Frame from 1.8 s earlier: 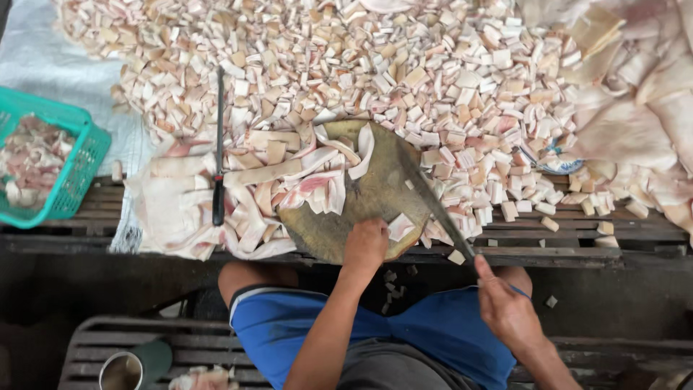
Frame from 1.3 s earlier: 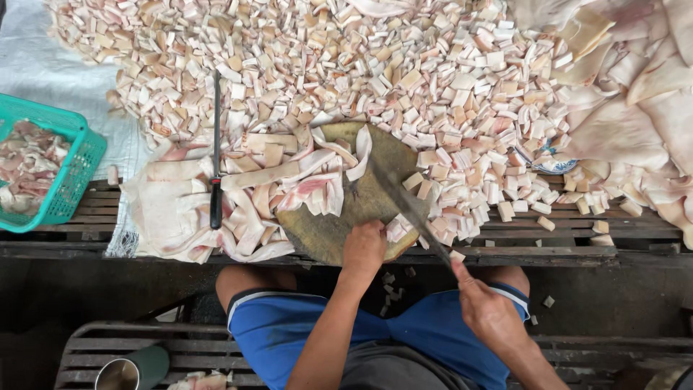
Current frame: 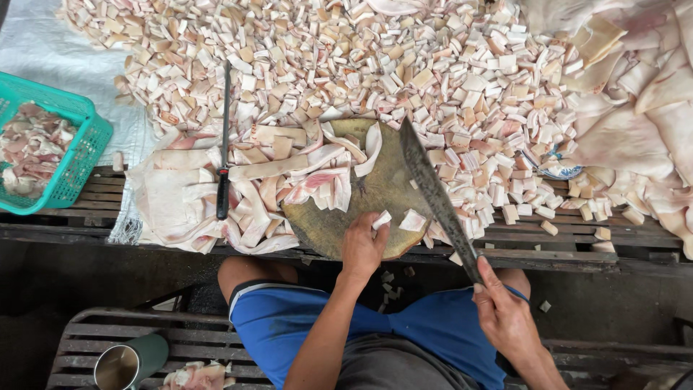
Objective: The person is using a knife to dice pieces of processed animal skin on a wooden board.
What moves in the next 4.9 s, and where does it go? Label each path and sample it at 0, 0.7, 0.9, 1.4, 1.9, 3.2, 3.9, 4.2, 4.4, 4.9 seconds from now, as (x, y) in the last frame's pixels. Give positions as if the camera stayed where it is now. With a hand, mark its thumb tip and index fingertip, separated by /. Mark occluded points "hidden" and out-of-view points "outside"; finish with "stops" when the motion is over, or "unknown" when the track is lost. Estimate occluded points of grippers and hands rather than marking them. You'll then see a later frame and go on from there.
large machete-like knife: (444, 211) (423, 226) (447, 213) (417, 223) (428, 234) (547, 192) (520, 197) (469, 201) (590, 185) (544, 170)
short pale skin strip: (382, 220) (411, 225) (413, 218) (402, 226) hidden hidden hidden hidden hidden hidden
white tapered skin strip: (371, 151) (371, 151) (371, 151) (371, 151) (371, 151) (406, 229) (407, 225) stops
left hand: (385, 224)/(380, 219) (409, 231)/(409, 217) (409, 231)/(407, 220) (400, 231)/(397, 221) (374, 183)/(367, 163) (381, 254)/(391, 230) (382, 253)/(380, 240) (383, 250)/(382, 236) stops
right hand: (478, 293)/(484, 258) (462, 289)/(460, 255) (470, 279)/(477, 247) (464, 287)/(458, 251) (470, 306)/(471, 274) (513, 291)/(547, 276) (502, 283)/(524, 269) (498, 289)/(508, 256) (521, 287)/(547, 271) (530, 295)/(559, 271)

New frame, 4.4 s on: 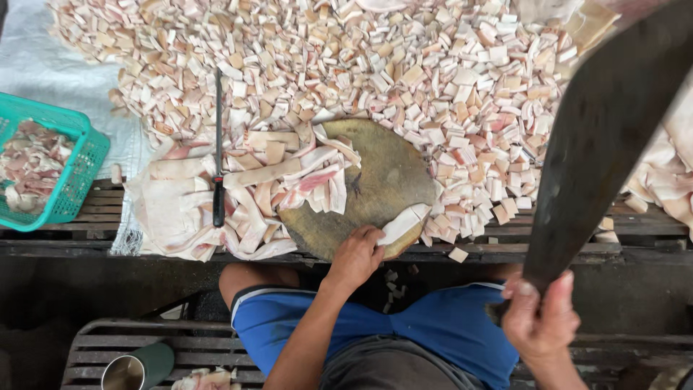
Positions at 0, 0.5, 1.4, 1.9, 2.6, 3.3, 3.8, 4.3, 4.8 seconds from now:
large machete-like knife: (585, 173) (538, 160) (424, 223) (411, 228) (425, 221) (465, 184) (419, 221) (393, 236) (527, 231)
honing steel with black handle: (219, 154) (219, 154) (219, 154) (219, 154) (219, 154) (219, 154) (229, 149) (252, 171) (348, 283)
left hand: (381, 247)/(380, 235) (385, 245)/(382, 235) (391, 247)/(389, 237) (393, 248)/(391, 238) (395, 254)/(388, 241) (278, 208)/(262, 191) (237, 187)/(225, 185) (258, 219)/(262, 223) (326, 343)/(323, 341)
right hand: (519, 280)/(544, 263) (529, 287)/(557, 263) (466, 294)/(462, 262) (460, 297)/(453, 262) (467, 292)/(467, 258) (486, 256)/(503, 229) (429, 292)/(421, 290) (415, 279)/(421, 270) (507, 245)/(519, 240)

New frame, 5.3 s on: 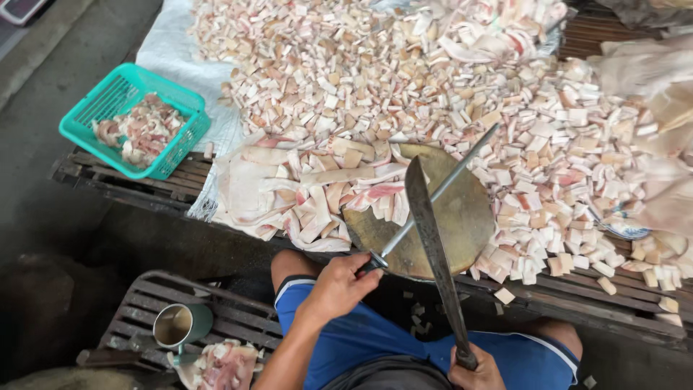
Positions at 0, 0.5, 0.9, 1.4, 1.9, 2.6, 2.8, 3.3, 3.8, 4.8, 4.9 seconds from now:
large machete-like knife: (436, 260) (417, 267) (547, 298) (629, 201) (475, 252) (430, 288) (398, 258) (692, 267) (392, 248) (465, 241) (467, 246)
honing steel with black handle: (417, 219) (410, 231) (399, 274) (498, 269) (414, 271) (441, 242) (444, 264) (526, 289) (456, 252) (335, 124) (335, 118)
left hand: (382, 272)/(374, 273) (382, 283)/(380, 287) (362, 326)/(363, 328) (441, 303)/(439, 295) (369, 315)/(362, 320) (398, 287)/(396, 293) (394, 313)/(382, 318) (433, 313)/(424, 304) (398, 304)/(394, 310) (326, 166)/(307, 164) (339, 156)/(325, 141)
right hand: (453, 359)/(458, 350) (446, 348)/(451, 341) (534, 304)/(552, 290) (506, 316)/(511, 320) (523, 293)/(538, 273) (451, 344)/(457, 337) (477, 303)/(486, 284) (563, 295)/(572, 288) (480, 298)/(493, 282) (465, 333)/(467, 329) (463, 330)/(462, 322)

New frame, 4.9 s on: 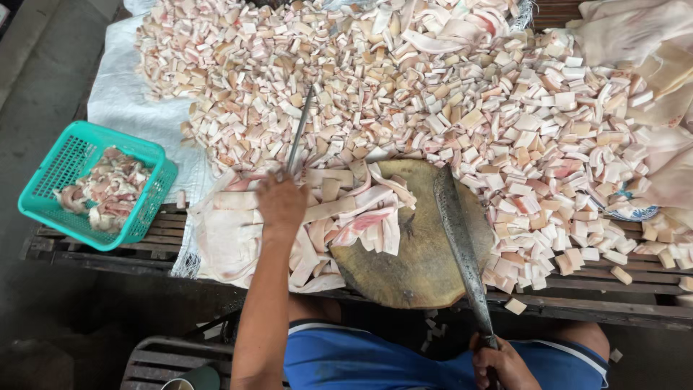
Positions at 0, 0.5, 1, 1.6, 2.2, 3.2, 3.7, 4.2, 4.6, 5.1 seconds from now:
large machete-like knife: (465, 258) (461, 252) (496, 244) (457, 262) (461, 266) (467, 275) (466, 269) (453, 280) (459, 278) (515, 219)
honing steel with black handle: (295, 149) (289, 165) stops
thin curved skin strip: (394, 185) (394, 182) (444, 210) (445, 283) (446, 282) (447, 281) (441, 278) (439, 282) (435, 283) hidden
pink meaty skin strip: (367, 220) (367, 220) (367, 220) (367, 220) (367, 220) (367, 220) (367, 220) (367, 220) (367, 220) (377, 205)
left hand: (308, 188)/(291, 173) (381, 189)/(378, 182) (418, 236)/(416, 224) (431, 301)/(427, 279) (433, 294)/(426, 272) (433, 298)/(424, 270) (434, 291)/(426, 268) (433, 298)/(422, 275) (375, 248)/(373, 228) (379, 215)/(371, 207)
right hand: (473, 355)/(470, 344) (473, 325)/(465, 308) (503, 312)/(513, 290) (496, 341)/(496, 303) (508, 347)/(502, 307) (506, 346)/(501, 309) (503, 344)/(502, 309) (495, 355)/(489, 316) (511, 364)/(511, 327) (542, 294)/(545, 259)

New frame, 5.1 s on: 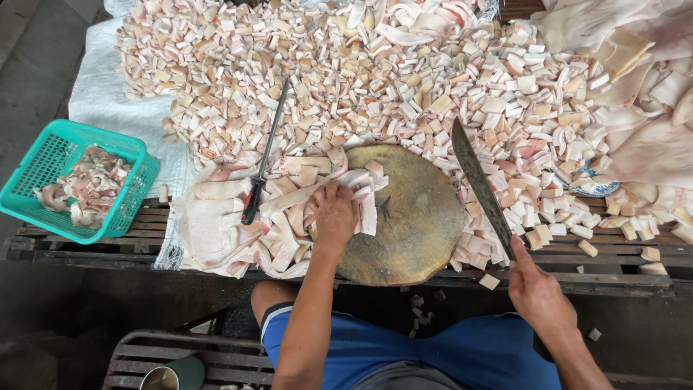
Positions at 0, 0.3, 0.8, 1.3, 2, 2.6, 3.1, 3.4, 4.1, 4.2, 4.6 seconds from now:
large machete-like knife: (487, 200) (491, 218) (474, 245) (527, 231) (441, 254) (438, 253) (478, 247) (468, 235) (499, 225) (497, 246) (460, 240)
pink meaty skin strip: (355, 192) (364, 205) (432, 246) (434, 258) (430, 258) (423, 264) (428, 258) (423, 260) (419, 264) (418, 263) (414, 266)
left hand: (357, 201)/(350, 194) (363, 205)/(363, 205) (421, 271)/(422, 240) (420, 270)/(416, 255) (419, 273)/(414, 258) (414, 285)/(406, 265) (415, 277)/(416, 259) (413, 276)/(413, 260) (413, 276)/(407, 267) (409, 276)/(404, 268) (407, 275)/(404, 267)
right hand: (513, 271)/(516, 238) (513, 288)/(519, 253) (498, 313)/(504, 275) (526, 323)/(548, 307) (486, 319)/(486, 284) (486, 323)/(482, 286) (502, 323)/(509, 292) (506, 312)/(510, 276) (525, 332)/(544, 304) (502, 330)/(515, 307) (502, 332)/(512, 300)

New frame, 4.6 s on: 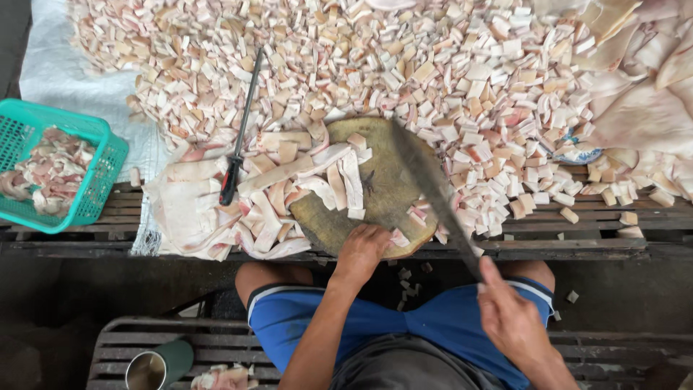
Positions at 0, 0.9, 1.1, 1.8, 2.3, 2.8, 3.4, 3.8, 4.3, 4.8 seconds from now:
large machete-like knife: (442, 208) (406, 254) (457, 177) (467, 198) (428, 220) (509, 187) (456, 206) (480, 175) (452, 189) (427, 219)
pink meaty skin strip: (397, 237) (416, 218) hidden hidden hidden hidden hidden hidden hidden hidden
white fatty skin strip: (353, 182) (353, 182) (349, 174) (411, 215) (415, 225) (414, 227) (414, 226) (401, 233) (398, 233) (398, 241)
left hand: (390, 246)/(387, 239) (319, 206)/(312, 198) (368, 197)/(344, 181) (402, 236)/(400, 209) (403, 246)/(402, 220) (406, 247)/(396, 217) (404, 248)/(398, 230) (399, 251)/(388, 226) (397, 250)/(386, 233) (403, 262)/(393, 237)
right hand: (484, 296)/(493, 264) (475, 309)/(457, 274) (498, 246)/(494, 215) (490, 271)/(498, 237) (477, 291)/(475, 254) (501, 286)/(521, 263) (478, 285)/(490, 260) (501, 285)/(521, 255) (495, 292)/(504, 262) (470, 301)/(474, 265)

